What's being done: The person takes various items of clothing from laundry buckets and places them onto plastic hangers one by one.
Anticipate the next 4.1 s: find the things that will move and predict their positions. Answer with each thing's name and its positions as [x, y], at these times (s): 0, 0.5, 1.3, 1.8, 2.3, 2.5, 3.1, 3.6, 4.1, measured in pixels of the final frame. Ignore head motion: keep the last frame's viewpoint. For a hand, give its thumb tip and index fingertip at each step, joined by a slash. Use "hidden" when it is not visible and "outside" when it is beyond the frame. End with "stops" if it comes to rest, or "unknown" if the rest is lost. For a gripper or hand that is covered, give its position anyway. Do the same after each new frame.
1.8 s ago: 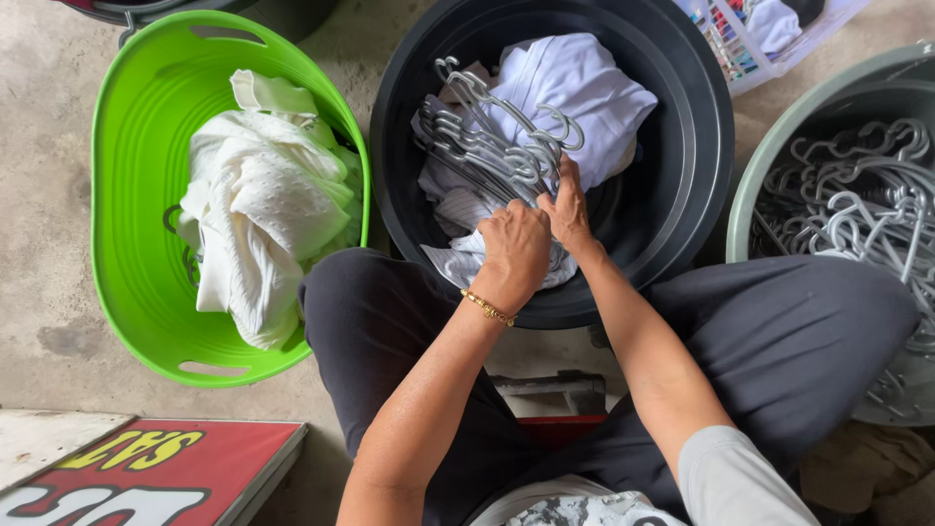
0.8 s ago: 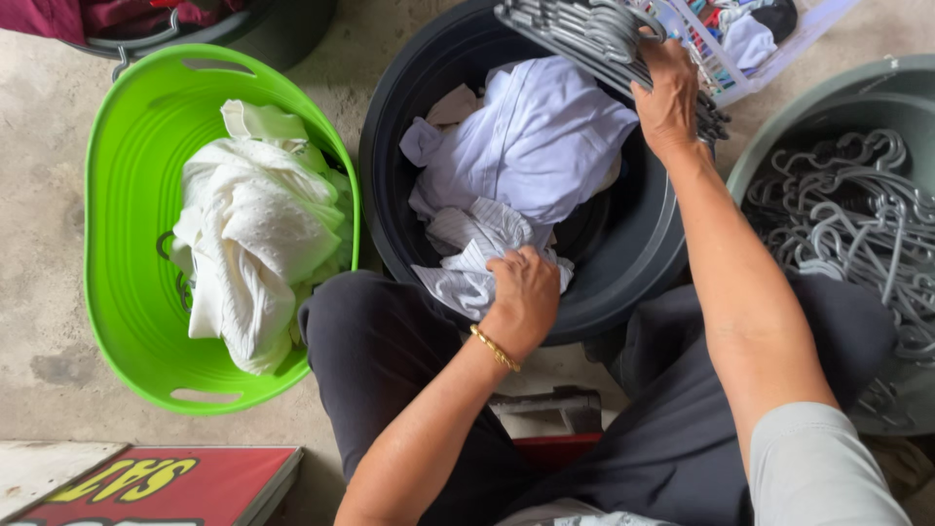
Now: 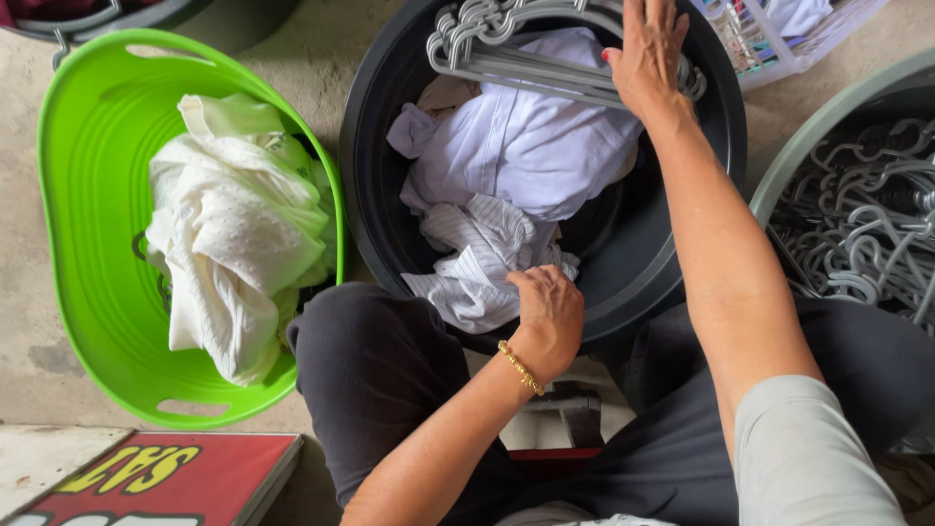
bunch of grey plastic hangers: [552, 53] [590, 114] stops
white pinstriped shirt: [482, 263] [521, 292] [557, 266] [578, 228] [586, 276] [580, 264] [580, 271] [554, 238] [556, 241]
left hand: [558, 320]/[550, 287] [512, 261]/[514, 236] [514, 277]/[552, 220] [412, 201]/[420, 177] [671, 408]/[722, 403] [646, 370]/[672, 367] [437, 221]/[436, 200] [534, 249]/[513, 269] [527, 222]/[548, 192]
right hand: [608, 49]/outside [524, 274]/[512, 256] [639, 295]/[633, 212] [745, 191]/[763, 119] [758, 171]/[767, 136] [760, 166]/[774, 143] [748, 208]/[799, 186] [622, 123]/[633, 126] [639, 85]/[658, 58]

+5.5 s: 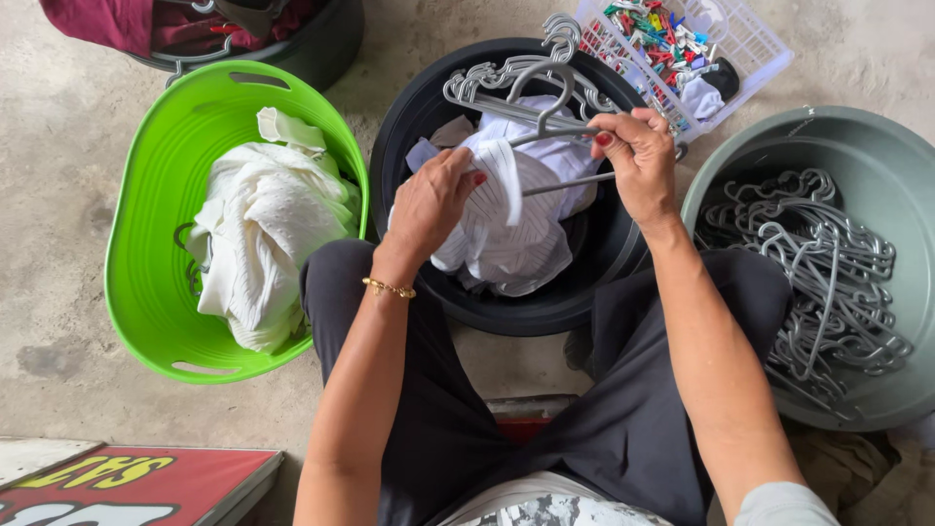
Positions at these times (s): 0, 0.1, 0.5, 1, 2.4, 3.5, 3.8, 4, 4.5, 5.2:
white pinstriped shirt: [500, 219] [503, 218] [507, 212] [531, 177] [543, 188] [535, 195] [515, 221] [522, 211] [524, 208] [536, 211]
single grey plastic hanger: [552, 149] [556, 139] [556, 115] [518, 144] [515, 171] [511, 156] [525, 170] [539, 152] [540, 172] [541, 163]
left hand: [480, 175]/[472, 159] [487, 165]/[474, 149] [478, 156]/[478, 114] [426, 156]/[444, 121] [456, 181]/[458, 157] [474, 124]/[475, 168] [499, 137]/[482, 184] [505, 169]/[487, 143] [468, 134]/[475, 135] [514, 207]/[523, 179]
right hand: [598, 136]/[591, 132] [608, 121]/[622, 103] [540, 201]/[540, 198] [719, 106]/[644, 92] [673, 154]/[668, 137] [608, 156]/[720, 87] [586, 176]/[590, 142] [613, 162]/[607, 144] [622, 167]/[608, 149] [609, 160]/[605, 139]

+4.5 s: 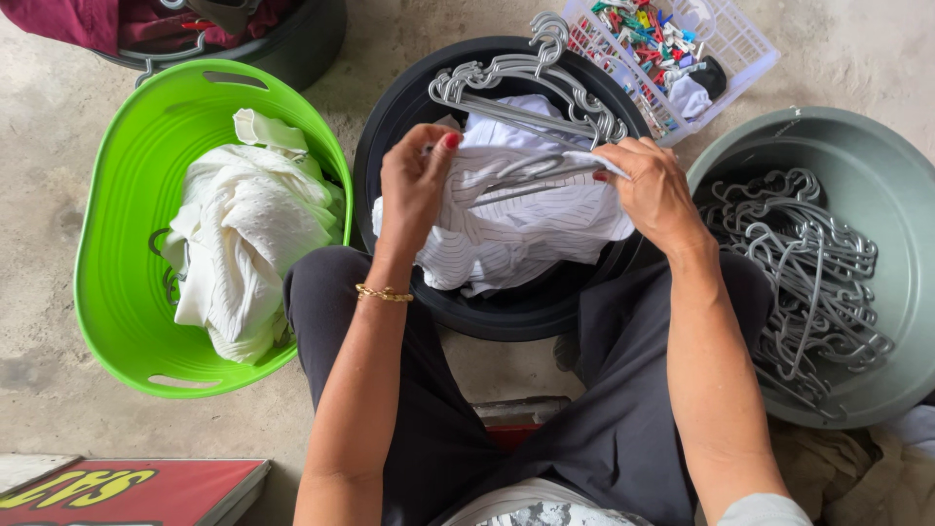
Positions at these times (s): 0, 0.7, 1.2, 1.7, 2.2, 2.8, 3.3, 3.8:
white pinstriped shirt: [511, 212] [523, 214] [518, 178] [489, 179] [501, 231] [496, 236] stops
single grey plastic hanger: [526, 175] [532, 166] [511, 127] [446, 122] [474, 145] [450, 168] stops
left hand: [453, 139]/[461, 139] [501, 211]/[509, 183] [493, 154]/[495, 154] [454, 144]/[466, 145] [518, 203]/[518, 180] [506, 211]/[490, 188] [523, 212]/[515, 191] [517, 206]/[513, 190]
right hand: [608, 170]/[594, 151] [594, 163]/[590, 142] [550, 175]/[557, 173] [484, 224]/[489, 205] [522, 197]/[527, 183] [531, 204]/[527, 193] [532, 212]/[524, 202] [529, 204]/[520, 199]

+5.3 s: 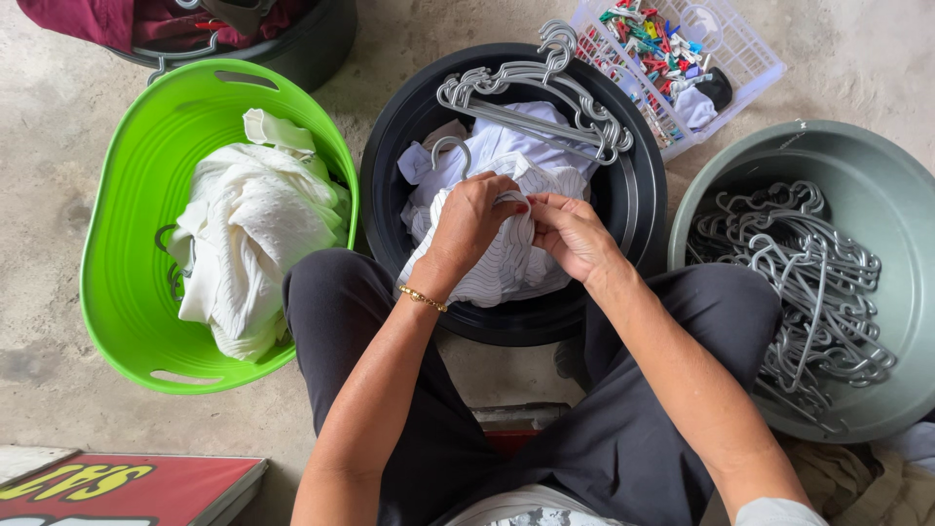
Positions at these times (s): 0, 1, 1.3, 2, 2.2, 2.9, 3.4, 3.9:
white pinstriped shirt: [500, 245] [496, 247] [497, 247] [498, 243] [496, 243] [503, 224] [513, 193] [548, 192]
single grey plastic hanger: [462, 167] [462, 167] [462, 167] [462, 167] [462, 167] [462, 167] [533, 143] [661, 120]
left hand: [522, 206]/[517, 194] [515, 205]/[512, 192] [512, 203]/[508, 192] [508, 196]/[507, 192] [511, 191]/[506, 181] [497, 178]/[482, 165] [491, 176]/[481, 173] [472, 178]/[441, 124]
right hand: [530, 203]/[520, 200] [529, 208]/[521, 202] [519, 218]/[516, 203] [524, 216]/[518, 204] [525, 216]/[516, 201] [554, 187]/[542, 175] [641, 124]/[666, 111] [683, 117]/[689, 116]

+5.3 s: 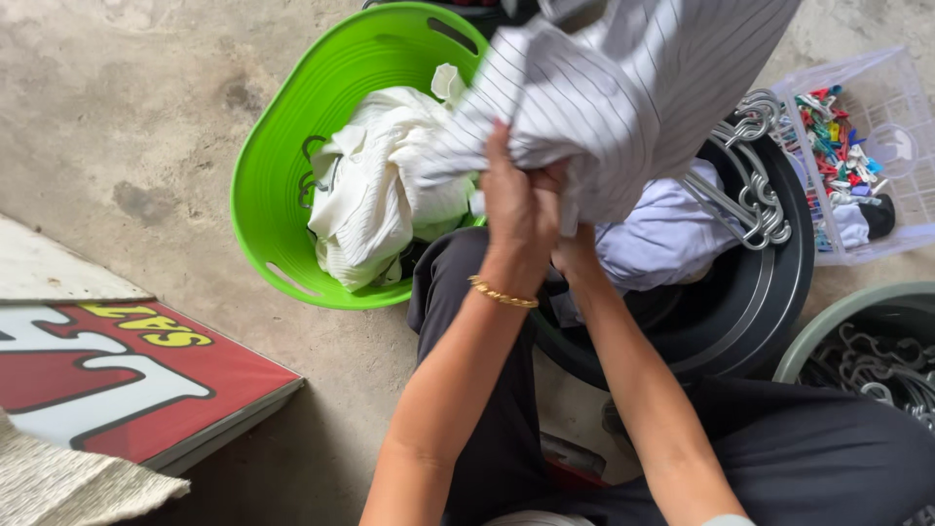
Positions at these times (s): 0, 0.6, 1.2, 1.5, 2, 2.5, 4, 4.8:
white pinstriped shirt: [606, 102] [382, 145] [422, 155] stops
pale lavender shirt: [660, 231] [660, 231] [766, 208] [849, 243] outside [808, 290] outside outside
left hand: [494, 116]/[516, 114] [334, 195]/[360, 191] [655, 192]/[635, 194] [654, 278]/[690, 201] [661, 185]/[678, 166] [640, 145]/[631, 152] [645, 274]/[680, 182] [705, 159]/[718, 159]
right hand: [508, 223]/[535, 176] [517, 199]/[517, 179] [651, 240]/[658, 244] [725, 246]/[753, 257] [750, 274]/[768, 223] [885, 213]/[889, 203] [872, 213]/[851, 201] [658, 284]/[673, 253]

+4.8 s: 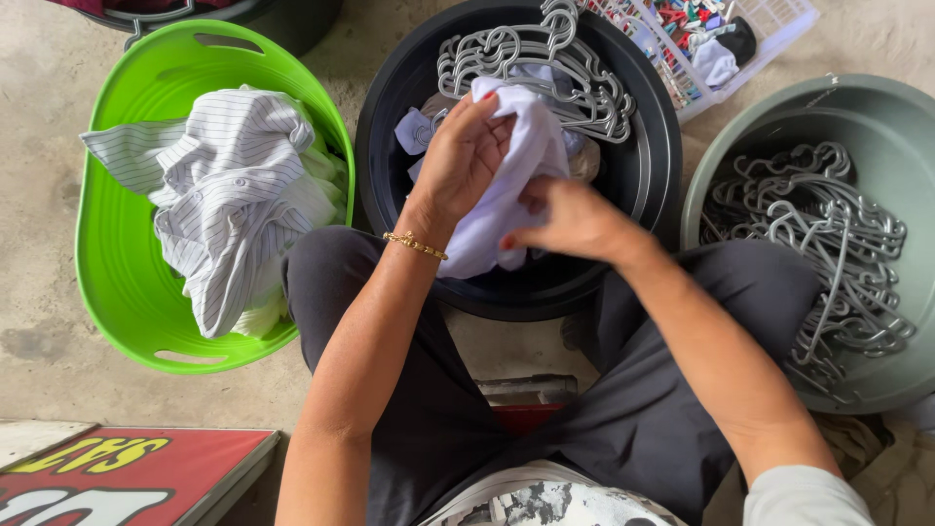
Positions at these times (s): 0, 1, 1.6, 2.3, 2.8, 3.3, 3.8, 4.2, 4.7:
pale lavender shirt: [504, 178] [535, 155] [519, 167] [524, 196] [583, 171] [495, 185] [523, 152] [517, 150] [509, 174]
left hand: [488, 98]/[502, 93] [502, 113]/[512, 105] [421, 67]/[428, 79] [530, 143]/[532, 98] [507, 149]/[511, 133] [437, 88]/[467, 80] [508, 157]/[448, 76] [445, 122]/[475, 119] [463, 140]/[486, 129]
right hand: [512, 231]/[518, 195] [572, 141]/[610, 65] [608, 153]/[603, 142] [540, 179]/[544, 133] [705, 68]/[718, 34] [557, 148]/[558, 153] [594, 131]/[577, 106] [638, 119]/[657, 72] [517, 209]/[515, 172]

